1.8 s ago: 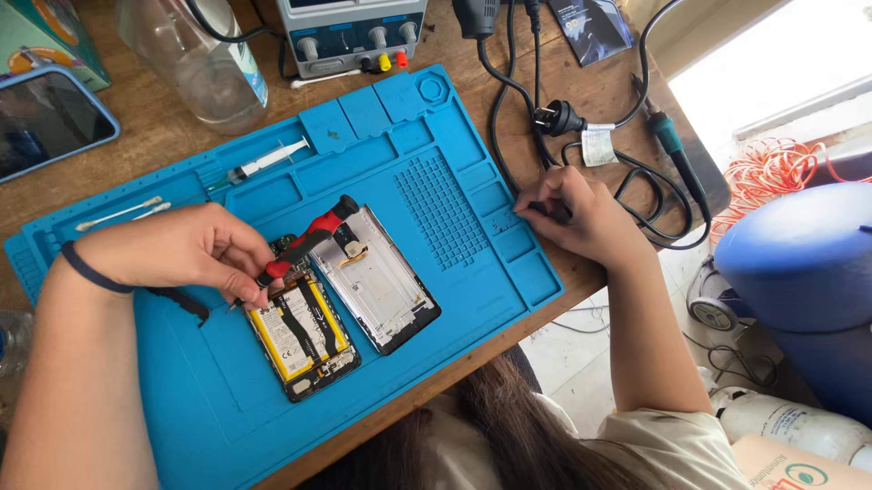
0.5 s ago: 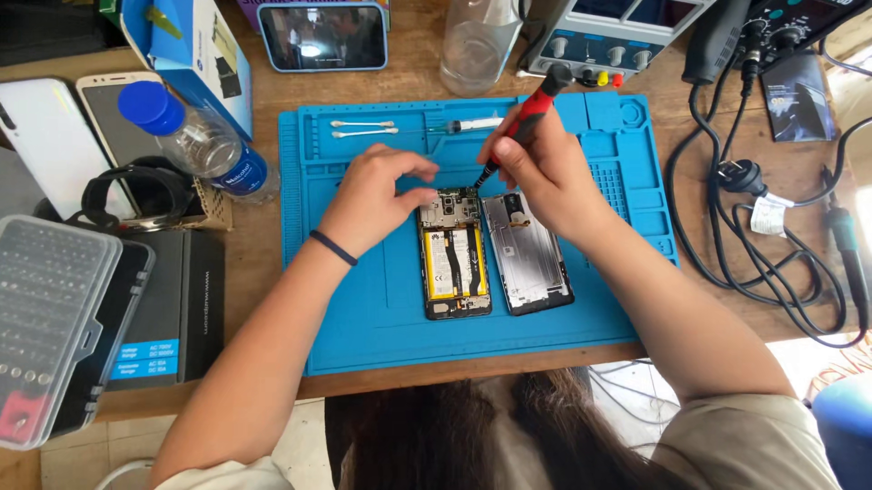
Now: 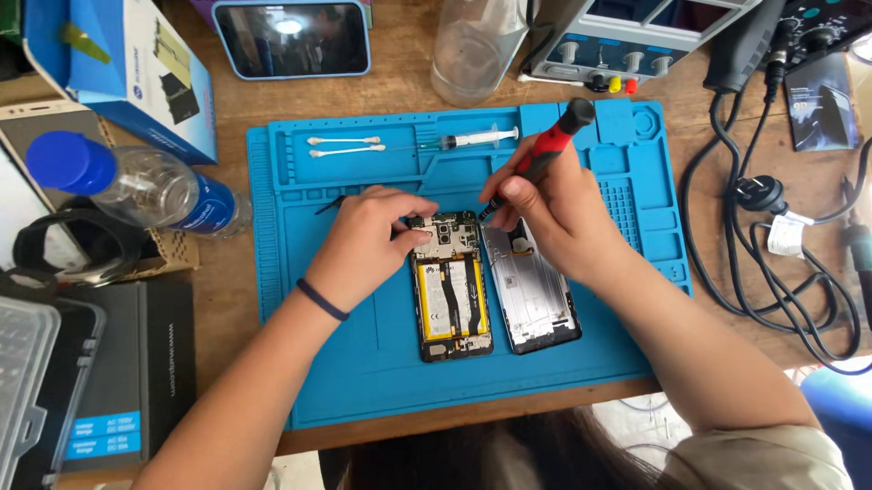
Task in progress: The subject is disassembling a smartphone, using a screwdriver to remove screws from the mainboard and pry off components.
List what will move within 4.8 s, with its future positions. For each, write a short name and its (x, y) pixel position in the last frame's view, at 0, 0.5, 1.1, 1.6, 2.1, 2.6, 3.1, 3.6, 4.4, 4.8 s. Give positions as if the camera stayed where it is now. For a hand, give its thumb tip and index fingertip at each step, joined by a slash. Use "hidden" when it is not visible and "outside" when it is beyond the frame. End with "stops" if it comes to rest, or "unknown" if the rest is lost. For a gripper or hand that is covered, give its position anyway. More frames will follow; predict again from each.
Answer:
red and black precision screwdriver: (537, 158) (526, 165) (517, 179) (480, 219) (466, 227) (459, 228) (408, 212) (409, 213) (412, 207) (414, 206)
left hand: (423, 235)/(433, 211) (426, 233)/(434, 209) (425, 234)/(435, 208) (416, 225)/(433, 209) (418, 226)/(433, 211) (414, 220)/(433, 208) (408, 206)/(397, 192) (415, 213)/(412, 202) (412, 202)/(410, 185) (419, 203)/(418, 189)
right hand: (510, 182)/(510, 168) (500, 187)/(505, 173) (489, 199)/(490, 188) (452, 242)/(454, 214) (444, 246)/(441, 218) (435, 247)/(435, 222) (411, 254)/(426, 228) (412, 239)/(432, 190) (410, 235)/(423, 182) (408, 240)/(427, 181)

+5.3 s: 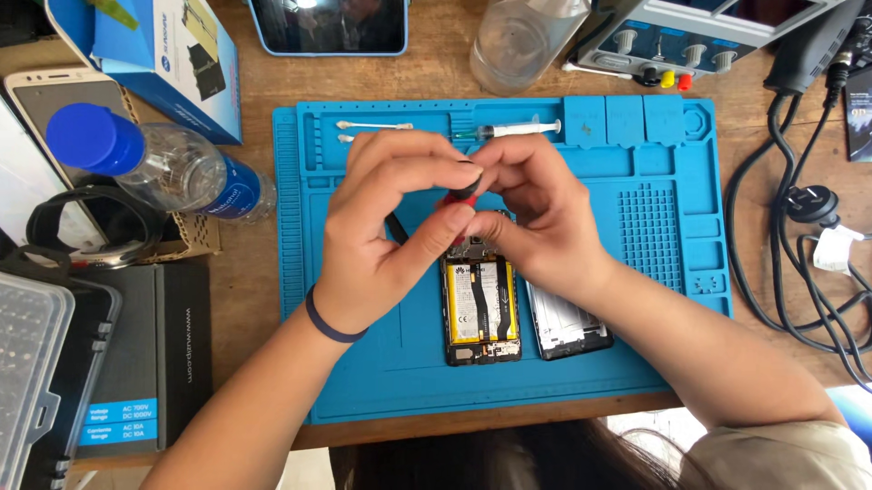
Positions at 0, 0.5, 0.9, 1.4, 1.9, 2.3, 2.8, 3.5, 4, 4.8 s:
left hand: (464, 204)/(467, 178) (458, 196)/(452, 186) (457, 195)/(453, 177) (458, 193)/(458, 178) (452, 191)/(455, 171) (451, 192)/(457, 173) stops
right hand: (465, 223)/(480, 168) (460, 228)/(462, 176) (446, 240)/(458, 179) (454, 224)/(473, 170) (454, 231)/(457, 164) (439, 254)/(462, 157) (439, 241)/(466, 173) (441, 250)/(461, 166) (446, 230)/(471, 160) (443, 235)/(476, 175)

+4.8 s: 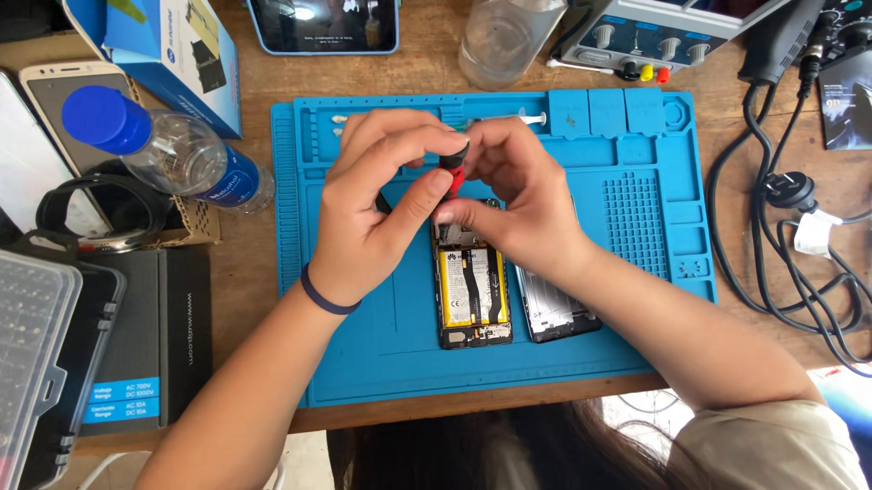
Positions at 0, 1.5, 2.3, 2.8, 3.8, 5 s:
right hand: (435, 215)/(465, 157) (469, 180)/(440, 178) (471, 184)/(413, 161) (442, 210)/(418, 158) (437, 224)/(442, 166) (436, 225)/(456, 158)

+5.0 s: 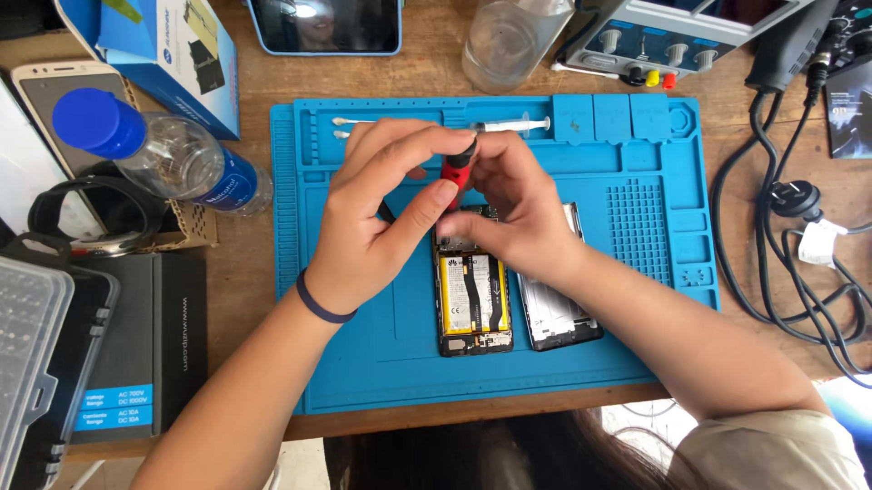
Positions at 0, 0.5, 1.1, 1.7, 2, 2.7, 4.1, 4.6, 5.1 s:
red and black precision screwdriver: (454, 182) (452, 181) (465, 177) (502, 138) (511, 137) (833, 58) outside outside outside
left hand: (450, 182)/(464, 142) (451, 193)/(465, 138) (436, 168)/(438, 133) (433, 211)/(445, 199) (454, 245)/(452, 227) (498, 248)/(500, 249) (691, 267)/(697, 274) (721, 258)/(700, 259) (594, 203)/(563, 221)
right hand: (438, 231)/(459, 164) (437, 227)/(450, 202) (445, 219)/(457, 194) (473, 174)/(474, 155) (485, 159)/(485, 139) (779, 76)/(782, 53) outside outside (870, 134)/outside

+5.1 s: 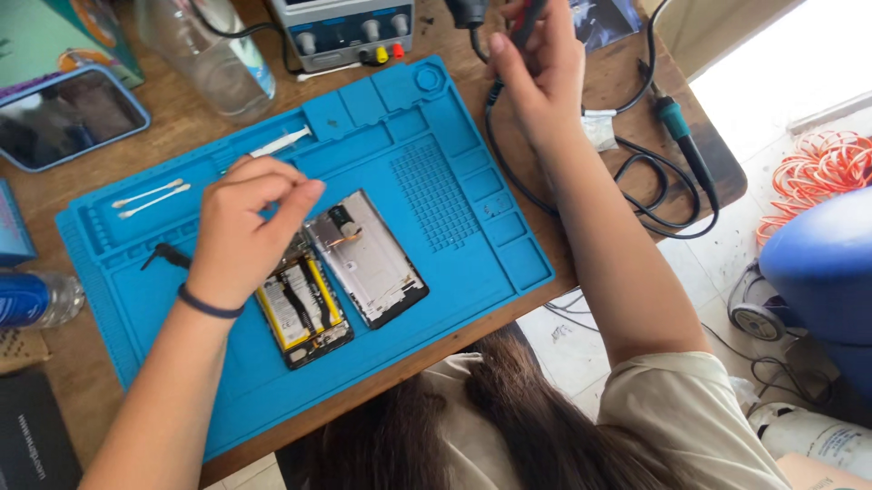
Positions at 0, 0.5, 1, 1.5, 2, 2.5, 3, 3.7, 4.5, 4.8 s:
red and black precision screwdriver: (529, 22) (502, 33) (494, 42) (347, 107) (270, 117) (249, 209) (242, 210) stops
left hand: (321, 185)/(309, 211) (222, 218)/(245, 232) (252, 229)/(243, 229) (247, 233)/(244, 231) (239, 234)/(251, 229) (246, 243)/(250, 238) (246, 242)/(252, 238) (253, 238)/(259, 235) (233, 239)/(249, 237) (230, 238)/(248, 235)
right hand: (494, 39)/(507, 21) (472, 52)/(484, 35) (468, 50)/(482, 34) (333, 113)/(327, 110) (253, 145)/(252, 137) (234, 240)/(226, 223) stops

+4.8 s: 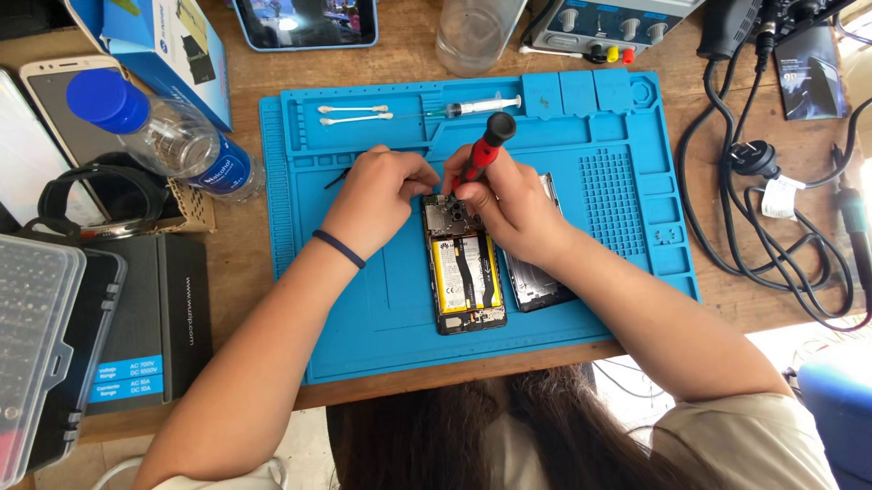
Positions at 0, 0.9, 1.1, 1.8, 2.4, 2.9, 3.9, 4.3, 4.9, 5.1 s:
red and black precision screwdriver: (478, 159) (457, 162) (464, 160) (477, 157) (472, 155) (469, 164) stops
left hand: (416, 178)/(434, 181) (483, 164)/(484, 127) (489, 156)/(485, 129) (483, 165)/(502, 141) (463, 149)/(490, 131) (473, 178)/(486, 128) (480, 173)/(491, 135) (473, 169)/(491, 142) (463, 156)/(482, 134) (465, 160)/(482, 134)
right hand: (460, 187)/(452, 164) (449, 192)/(451, 194) (450, 194)/(449, 188) (465, 183)/(482, 158) (470, 186)/(479, 139) (476, 178)/(482, 147) (470, 182)/(491, 143) (471, 186)/(488, 145) (461, 211)/(485, 138) (467, 185)/(482, 147)

